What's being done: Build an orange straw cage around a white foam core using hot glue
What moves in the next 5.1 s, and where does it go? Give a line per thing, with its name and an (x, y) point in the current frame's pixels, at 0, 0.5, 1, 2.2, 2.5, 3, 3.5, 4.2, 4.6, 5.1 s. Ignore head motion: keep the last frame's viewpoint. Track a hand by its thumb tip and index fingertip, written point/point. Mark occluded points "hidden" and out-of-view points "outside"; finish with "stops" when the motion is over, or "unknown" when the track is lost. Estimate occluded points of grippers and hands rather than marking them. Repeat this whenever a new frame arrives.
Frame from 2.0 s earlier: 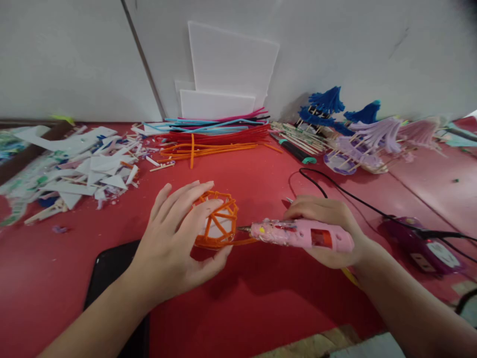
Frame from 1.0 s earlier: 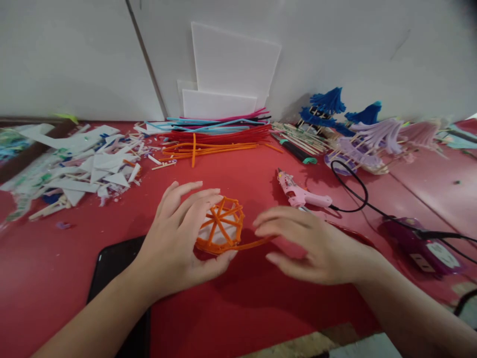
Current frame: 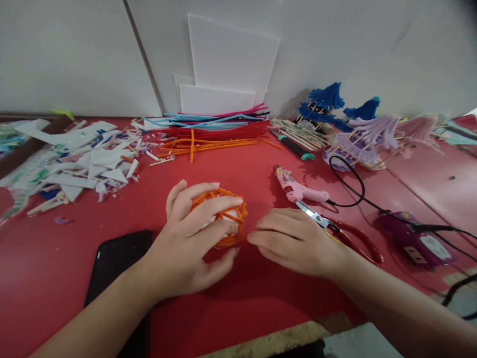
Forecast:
pink hot glue gun: (298, 189) (298, 189) (298, 189) (338, 211) (315, 237) (302, 238) (308, 231) (311, 235) (306, 212) (289, 189)
left hand: (229, 243)/(236, 234) (226, 237)/(235, 233) (223, 237)/(232, 235) (226, 235)/(227, 235) (225, 237)/(227, 235) (225, 236)/(226, 234) (150, 180)/(163, 179) (171, 187)/(169, 183) (147, 179)/(147, 191) (157, 181)/(141, 207)
right hand: (259, 238)/(252, 243) (256, 236)/(249, 242) (259, 236)/(252, 234) (307, 210)/(302, 201) (301, 230)/(290, 225) (302, 243)/(289, 227) (299, 231)/(295, 225) (304, 232)/(295, 225) (297, 212)/(292, 202) (308, 197)/(294, 181)

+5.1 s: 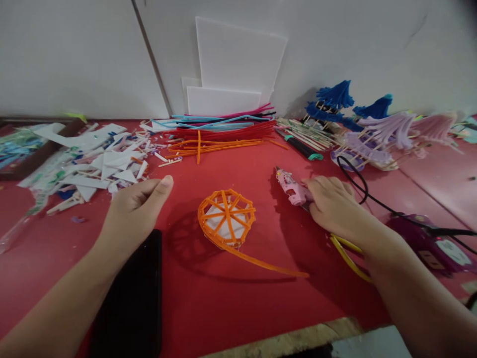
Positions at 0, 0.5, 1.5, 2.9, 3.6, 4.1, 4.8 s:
left hand: (167, 182)/(153, 207) (170, 176)/(178, 169) (231, 242)/(224, 189) (230, 237)/(228, 193) (220, 243)/(236, 228) (221, 242)/(227, 232) (223, 241)/(229, 229)
right hand: (316, 198)/(302, 182) (267, 265)/(269, 271) (267, 234)/(263, 237) (260, 232)/(256, 233) (259, 241)/(247, 229) stops

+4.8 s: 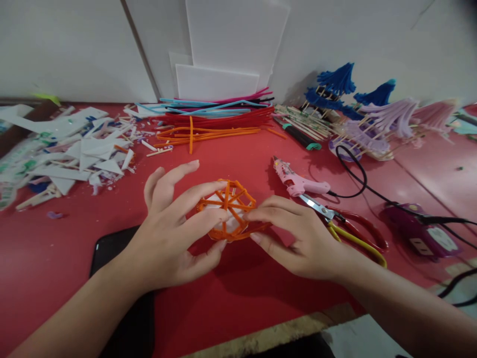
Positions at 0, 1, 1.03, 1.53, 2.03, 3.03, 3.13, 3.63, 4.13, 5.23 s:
pink hot glue gun: (297, 182) (297, 182) (297, 182) (297, 182) (297, 182) (341, 188) (331, 217) (305, 245) (305, 243) (311, 229)
orange straw cage with white foam core: (227, 210) (223, 211) (223, 211) (220, 212) (219, 211) stops
left hand: (217, 236)/(224, 223) (218, 235)/(224, 183) (218, 236)/(224, 183) (217, 238)/(219, 184) (216, 236)/(217, 180) stops
right hand: (256, 233)/(244, 222) (256, 239)/(243, 220) (256, 239)/(242, 220) (264, 235)/(255, 202) (317, 185)/(307, 172) (318, 194)/(303, 185) (308, 220)/(300, 211) (297, 229)/(282, 226) (298, 223)/(292, 228) (310, 226)/(304, 221)

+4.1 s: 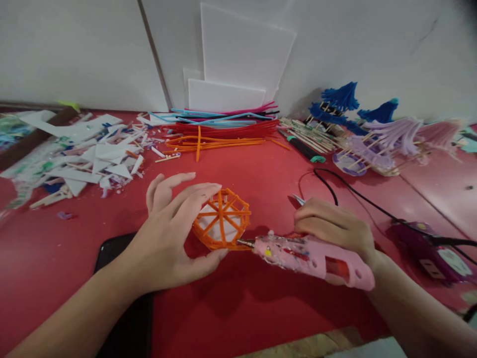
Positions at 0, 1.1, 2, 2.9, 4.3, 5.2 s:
pink hot glue gun: (310, 258) (316, 243) (303, 194) (306, 191) stops
orange straw cage with white foam core: (221, 218) (221, 218) (219, 219) (220, 220) (226, 227) (225, 227)
left hand: (218, 244)/(221, 192) (217, 245)/(221, 190) (213, 241)/(222, 198) (214, 246)/(223, 203) (220, 254)/(232, 212) (230, 257)/(239, 242)
right hand: (303, 237)/(297, 241) (315, 240)/(309, 235) (314, 202)/(303, 186) (260, 255)/(247, 258) (251, 244)/(248, 237) (252, 250)/(242, 250)

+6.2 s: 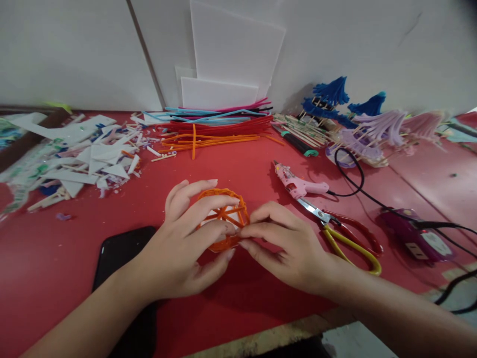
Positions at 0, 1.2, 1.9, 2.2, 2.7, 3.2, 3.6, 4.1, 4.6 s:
pink hot glue gun: (297, 184) (299, 179) (314, 252) (307, 252) (307, 251) (314, 246) (317, 241) (317, 228) (304, 185)
left hand: (226, 242)/(236, 233) (221, 240)/(230, 238) stops
right hand: (247, 240)/(237, 239) (310, 186)/(299, 178) (302, 228)/(290, 227) (298, 229)/(289, 231) (304, 232)/(293, 233) (309, 228)/(303, 232) (314, 231)/(307, 231) (312, 221)/(309, 220) (318, 189)/(306, 174)

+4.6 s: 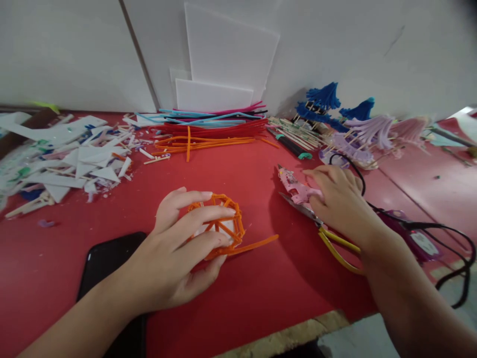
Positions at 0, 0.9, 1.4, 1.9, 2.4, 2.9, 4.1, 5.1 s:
left hand: (214, 248)/(224, 247) (215, 248)/(229, 244) (211, 252)/(229, 246) (220, 264)/(225, 246) (221, 259)/(220, 249) (213, 252)/(219, 248) (204, 244)/(210, 240) (209, 250)/(218, 239)
right hand: (313, 193)/(301, 177) (256, 240)/(256, 245) (250, 240)/(234, 230) (249, 246)/(238, 244) (250, 247)/(240, 244) (256, 244)/(238, 244) (261, 236)/(242, 239) (258, 239)/(242, 242)

